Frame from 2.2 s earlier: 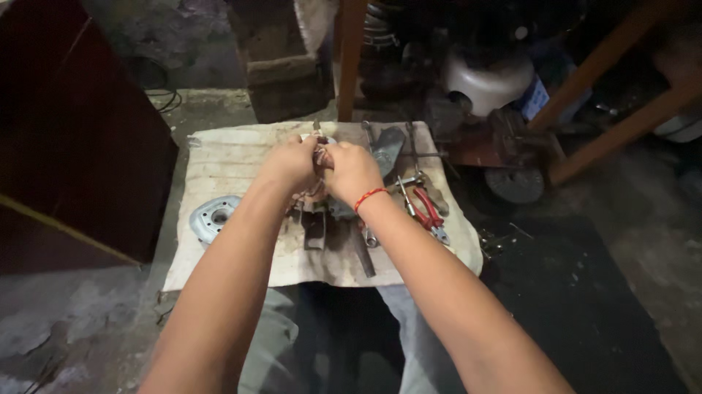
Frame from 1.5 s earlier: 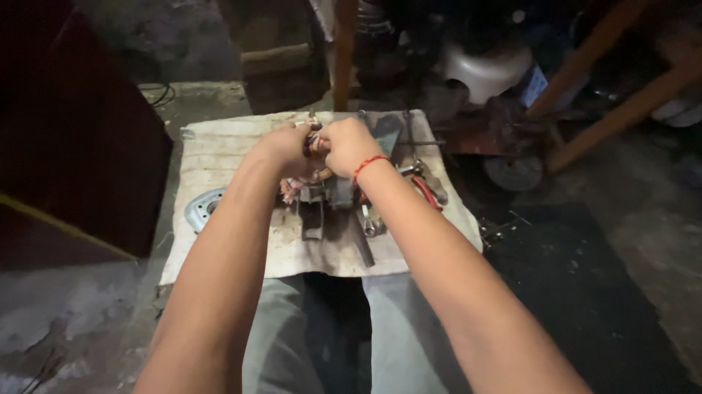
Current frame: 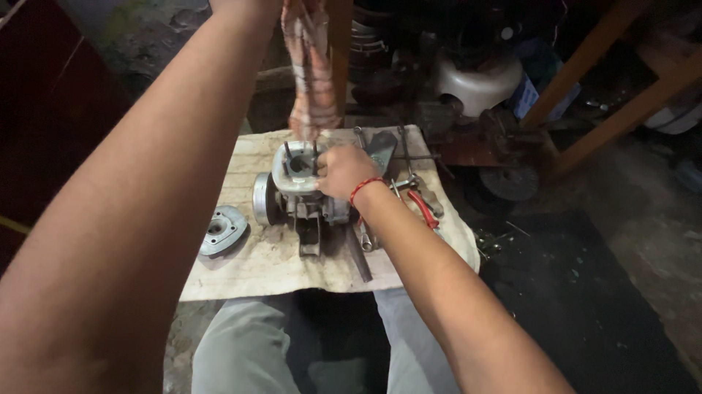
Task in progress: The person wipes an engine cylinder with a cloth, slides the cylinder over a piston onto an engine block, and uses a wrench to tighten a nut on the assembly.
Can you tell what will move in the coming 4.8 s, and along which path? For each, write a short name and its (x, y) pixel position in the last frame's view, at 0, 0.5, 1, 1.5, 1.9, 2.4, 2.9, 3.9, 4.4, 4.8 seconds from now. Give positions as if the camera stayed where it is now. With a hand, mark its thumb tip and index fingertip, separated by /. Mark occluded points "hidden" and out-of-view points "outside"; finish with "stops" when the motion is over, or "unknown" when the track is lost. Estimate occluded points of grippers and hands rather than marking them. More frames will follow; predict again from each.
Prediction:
orange plaid rag: hidden hidden (284, 119) (292, 133) (309, 128) (302, 138) (300, 143) (302, 146) (302, 147) (295, 145)

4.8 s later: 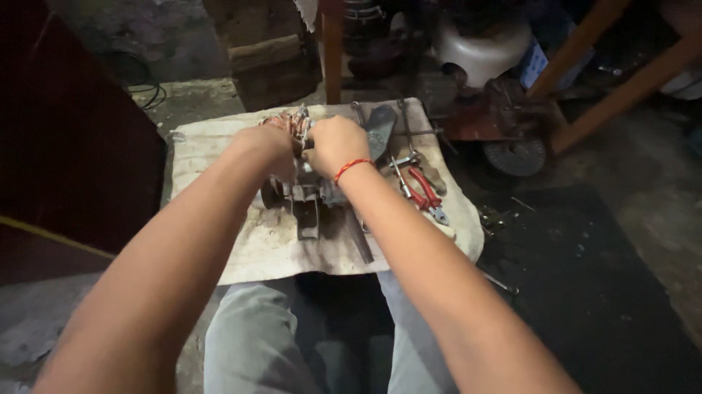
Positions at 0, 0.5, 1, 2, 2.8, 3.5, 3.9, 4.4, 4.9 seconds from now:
orange plaid rag: (285, 123) (289, 130) (214, 113) (277, 137) (259, 167) (265, 158) (227, 159) (266, 144) (272, 168)
left hand: (283, 184)/(287, 174) (279, 100)/(277, 102) (229, 57)/(220, 48) (272, 149)/(282, 109) (279, 143)/(285, 138) (289, 140)/(284, 124) (292, 165)/(276, 155) (257, 163)/(273, 126) (292, 146)/(289, 143)

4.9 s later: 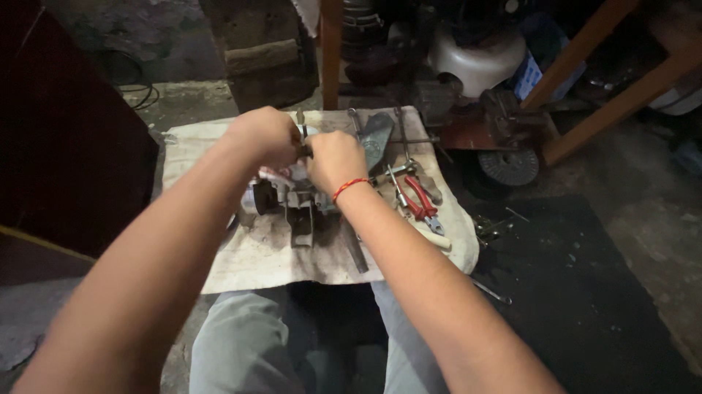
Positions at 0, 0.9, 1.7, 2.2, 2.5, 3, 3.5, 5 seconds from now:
orange plaid rag: (272, 173) (273, 173) (220, 168) (223, 163) (281, 131) (223, 169) (278, 149) (243, 142)
small metal engine assembly: (296, 192) (296, 192) (296, 192) (296, 192) (296, 192) (296, 192) (296, 192) (289, 164)
left hand: (292, 151)/(290, 148) (287, 150)/(283, 136) (295, 152)/(291, 146) (287, 155)/(300, 148) (285, 146)/(291, 128) (297, 149)/(296, 141) (297, 132)/(295, 132) (255, 127)/(253, 134)
right hand: (310, 158)/(309, 151) (302, 159)/(306, 147) (301, 158)/(308, 151) (310, 148)/(310, 130) (309, 147)/(312, 134) (313, 148)/(311, 136) (304, 156)/(310, 138) (304, 168)/(303, 153)

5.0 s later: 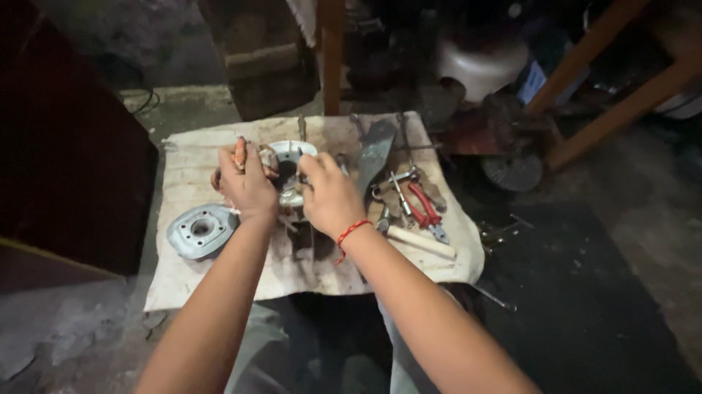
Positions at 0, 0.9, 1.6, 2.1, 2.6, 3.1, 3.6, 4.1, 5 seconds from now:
orange plaid rag: (244, 159) (214, 164) (213, 181) (219, 188) (218, 186) (220, 188) stops
small metal engine assembly: (292, 192) (283, 181) (286, 192) (293, 204) (291, 203) (293, 205) (297, 203) (298, 194) (294, 211)
left hand: (255, 143)/(254, 150) (252, 145)/(252, 153) (258, 141)/(250, 146) (256, 142)/(252, 146) (256, 138)/(252, 145) (257, 140)/(252, 145) (259, 141)/(253, 148) (276, 140)/(251, 145) (277, 144)/(259, 145)
right hand: (305, 184)/(304, 170) (294, 184)/(283, 157) (284, 189)/(284, 168) (285, 189)/(283, 169) (282, 174)/(285, 167) (285, 172)/(286, 163) (309, 170)/(305, 157) (384, 219)/(382, 206) (285, 142)/(286, 140)

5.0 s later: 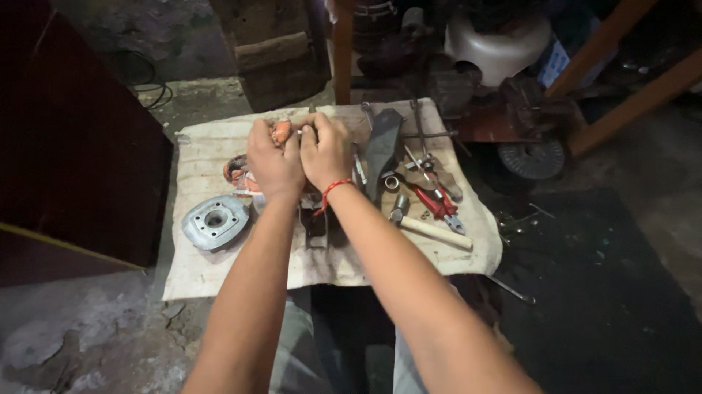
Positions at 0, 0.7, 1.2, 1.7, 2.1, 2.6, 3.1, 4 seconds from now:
orange plaid rag: (244, 172) (228, 112) (234, 160) stops
small metal engine assembly: (311, 197) (302, 181) (304, 191) (316, 194) (325, 186) (321, 180) (311, 152) (304, 161)
dark metal rod: (368, 252) (368, 252) (368, 252) (368, 252) (368, 252) hidden hidden (344, 212)
left hand: (294, 130)/(277, 130) (205, 34)/(179, 36) (299, 107)/(300, 124) (314, 130)/(319, 134) (317, 144)/(320, 150) (313, 145)/(298, 126) (289, 120)/(291, 111) (287, 155)/(284, 152)
right hand: (303, 127)/(304, 125) (316, 135)/(309, 129) (314, 138)/(307, 131) (323, 155)/(323, 148) (341, 191)/(349, 156) (334, 225)/(366, 181) (331, 191)/(355, 149) (340, 228)/(337, 200)

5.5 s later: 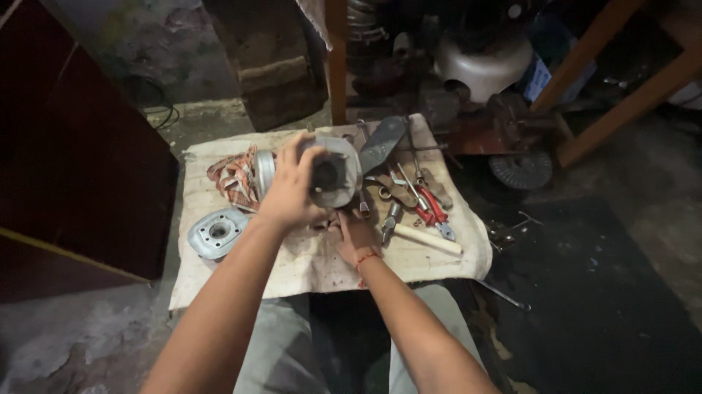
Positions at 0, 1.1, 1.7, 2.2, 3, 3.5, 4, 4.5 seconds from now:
small metal engine assembly: (322, 173) (332, 163) (312, 165) (320, 169) (306, 170) stops
dark metal rod: (338, 222) (338, 223) (338, 224) (342, 226) (359, 240) stops
left hand: (327, 211)/(322, 149) (331, 182)/(319, 120) (307, 180)/(280, 115) (329, 153)/(301, 112) (318, 151)/(297, 126) (311, 154)/(289, 149) stops
right hand: (335, 234)/(341, 210) (334, 228)/(333, 217) (333, 226)/(331, 219) (336, 229)/(336, 219) (319, 167)/(332, 136) (331, 198)/(330, 139) (325, 199)/(328, 140) (325, 197)/(328, 139)

